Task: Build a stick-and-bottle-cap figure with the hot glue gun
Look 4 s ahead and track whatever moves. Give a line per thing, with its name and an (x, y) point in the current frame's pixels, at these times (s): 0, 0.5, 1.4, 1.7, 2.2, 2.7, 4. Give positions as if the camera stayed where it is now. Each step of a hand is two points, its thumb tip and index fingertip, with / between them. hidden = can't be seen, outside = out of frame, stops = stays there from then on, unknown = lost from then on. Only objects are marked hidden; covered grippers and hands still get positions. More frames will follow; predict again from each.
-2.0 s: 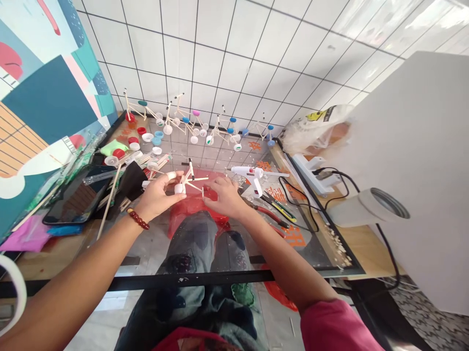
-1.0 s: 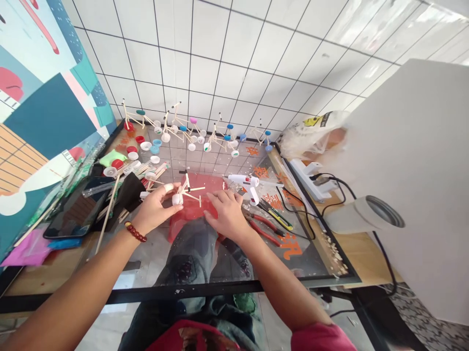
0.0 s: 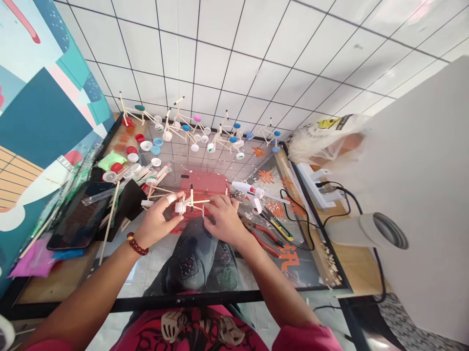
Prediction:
right hand: (206, 218)/(202, 207) (217, 217)/(215, 201) (235, 208)/(231, 204) (222, 212)/(220, 206) (211, 221)/(213, 204) (205, 216)/(207, 204) (204, 221)/(204, 207)

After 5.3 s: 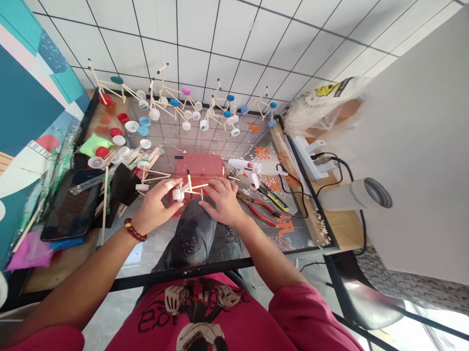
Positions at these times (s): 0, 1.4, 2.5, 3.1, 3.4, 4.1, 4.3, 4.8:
right hand: (200, 202)/(201, 188) (203, 201)/(201, 190) (244, 182)/(239, 181) (236, 185)/(232, 184) (204, 208)/(205, 189) (203, 204)/(201, 193) stops

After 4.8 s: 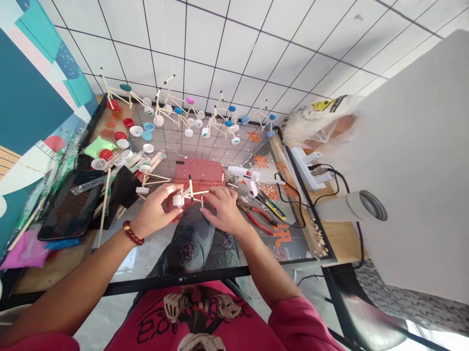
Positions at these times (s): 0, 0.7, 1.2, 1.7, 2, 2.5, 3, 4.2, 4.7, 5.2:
short wooden stick: (219, 192) (219, 192) (219, 192) (219, 192) (219, 192) (219, 192) (219, 192) (215, 199) (215, 198) (220, 204)
red-handled pliers: (256, 214) (256, 214) (256, 214) (256, 214) (256, 214) (249, 209) (246, 203) (264, 223) stops
right hand: (202, 209)/(202, 197) (207, 212)/(206, 210) (206, 212)/(205, 212) (231, 209)/(227, 208) (278, 214)/(274, 212) (252, 220)/(252, 217) (240, 209)/(236, 207) (214, 201)/(212, 200) (212, 200)/(214, 197) (217, 197)/(217, 195)

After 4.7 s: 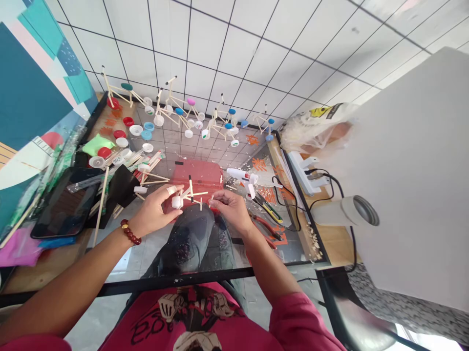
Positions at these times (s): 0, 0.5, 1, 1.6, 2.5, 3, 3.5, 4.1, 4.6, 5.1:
left hand: (181, 207)/(185, 187) (181, 207)/(185, 187) (181, 207)/(185, 187) (180, 207)/(186, 188) (180, 207)/(186, 189) (179, 206)/(187, 188) (183, 208)/(188, 185) (189, 202)/(192, 192) stops
right hand: (210, 202)/(211, 199) (215, 198)/(215, 196) (219, 200)/(214, 196) (209, 200)/(207, 200) (207, 200)/(203, 205) stops

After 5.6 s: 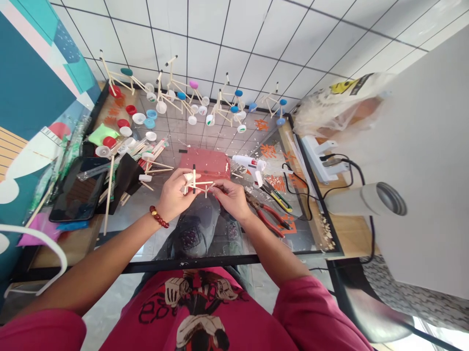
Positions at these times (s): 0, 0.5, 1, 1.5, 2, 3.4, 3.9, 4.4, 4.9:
left hand: (197, 187)/(200, 177) (200, 185)/(202, 184) (200, 185)/(203, 185) (201, 189)/(202, 178) (195, 197)/(195, 168) (193, 195)/(193, 171) (193, 196)/(194, 172) (194, 196)/(195, 169) (194, 192)/(195, 187)
right hand: (210, 188)/(208, 189) (210, 188)/(206, 188) (210, 188)/(206, 188) (207, 191)/(207, 187) (213, 193)/(208, 182) (204, 198)/(207, 174) (206, 198)/(205, 175) (212, 189)/(208, 192) (209, 189)/(205, 190)

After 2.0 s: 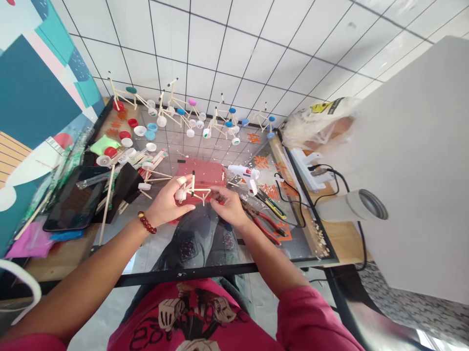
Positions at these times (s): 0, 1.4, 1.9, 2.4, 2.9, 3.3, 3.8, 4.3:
left hand: (194, 205)/(194, 177) (191, 203)/(191, 180) (191, 204)/(192, 180) (192, 204)/(194, 178) (193, 199)/(194, 195) stops
right hand: (211, 201)/(205, 190) (202, 206)/(204, 182) (204, 206)/(203, 184) (210, 196)/(206, 200) (207, 197)/(203, 198) (206, 199)/(204, 199) (210, 198)/(205, 191) (208, 197)/(205, 194)

